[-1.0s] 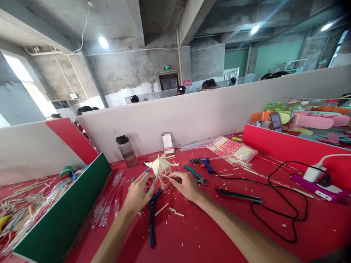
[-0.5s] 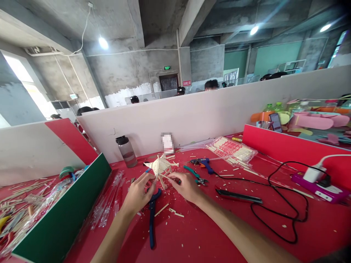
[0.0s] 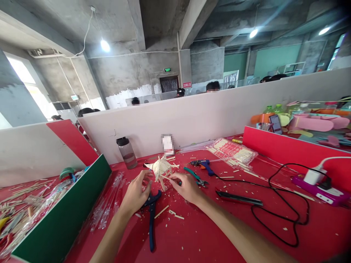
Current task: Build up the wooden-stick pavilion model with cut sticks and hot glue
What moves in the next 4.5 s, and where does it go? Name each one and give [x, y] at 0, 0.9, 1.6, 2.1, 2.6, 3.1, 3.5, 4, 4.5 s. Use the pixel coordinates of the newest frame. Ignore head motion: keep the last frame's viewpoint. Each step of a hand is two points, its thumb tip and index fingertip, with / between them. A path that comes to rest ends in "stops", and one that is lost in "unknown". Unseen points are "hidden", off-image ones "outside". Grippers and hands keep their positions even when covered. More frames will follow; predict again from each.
left hand: [152, 181]/[152, 176] [164, 191]/[170, 178] [163, 185]/[162, 180] [161, 184]/[162, 179] [162, 184]/[163, 180] [161, 184]/[163, 181] [162, 185]/[160, 181] [167, 186]/[164, 190] [162, 184]/[163, 178]
right hand: [171, 180]/[167, 181] [175, 174]/[174, 175] [171, 181]/[168, 182] [171, 181]/[167, 178] [172, 181]/[166, 179] [172, 181]/[166, 179] [173, 180]/[169, 181] stops

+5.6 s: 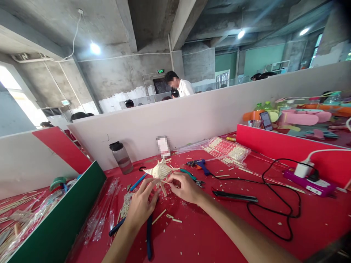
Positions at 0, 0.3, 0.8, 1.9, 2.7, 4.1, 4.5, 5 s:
left hand: [157, 190]/[160, 182] [156, 191]/[161, 181] [156, 189]/[159, 181] [157, 188]/[160, 181] [154, 189]/[160, 181] [153, 191]/[161, 180] [146, 186]/[149, 176] [139, 186]/[140, 181]
right hand: [171, 184]/[168, 186] [170, 184]/[168, 185] [170, 185]/[168, 186] [204, 161]/[203, 159] [192, 182]/[192, 184] [172, 188]/[171, 186] stops

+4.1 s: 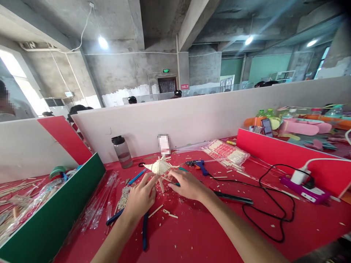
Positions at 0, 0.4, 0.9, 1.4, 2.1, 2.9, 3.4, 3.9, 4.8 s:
blue marker pen: [136, 178] [136, 178] [136, 178] [143, 177] [138, 175] [141, 180] [143, 182] [148, 186] [171, 201]
left hand: [151, 186]/[160, 176] [145, 180]/[149, 171] [137, 181]/[139, 176] [136, 182]/[137, 179] [138, 177]/[137, 175] [144, 179]/[142, 180] [144, 185]/[139, 184] unknown

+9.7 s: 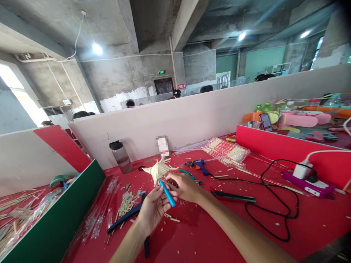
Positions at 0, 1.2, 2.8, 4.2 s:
blue marker pen: [167, 193] [168, 193] [137, 194] [136, 185]
left hand: [165, 187]/[167, 189] [166, 187]/[168, 188] [136, 196]/[138, 195] [139, 187]/[139, 185]

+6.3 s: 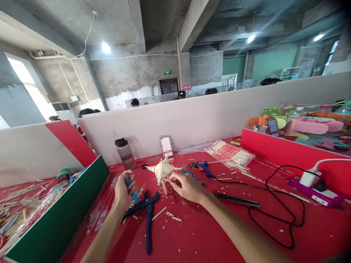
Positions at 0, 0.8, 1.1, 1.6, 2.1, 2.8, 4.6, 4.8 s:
blue marker pen: [132, 190] [136, 178] stops
dark blue cutting shears: [148, 205] [148, 205] [148, 205] [148, 205] [148, 205] [148, 205] [151, 201] [149, 196]
wooden stick: [159, 214] [159, 214] [159, 214] [159, 214] [159, 214] [159, 214] [169, 180] [169, 176]
left hand: [130, 172]/[132, 174] [136, 186]/[139, 174] [136, 183]/[140, 175] [147, 191]/[146, 192] [152, 191]/[150, 192] [164, 193]/[169, 190] [150, 204]/[145, 201] [154, 200]/[146, 202]

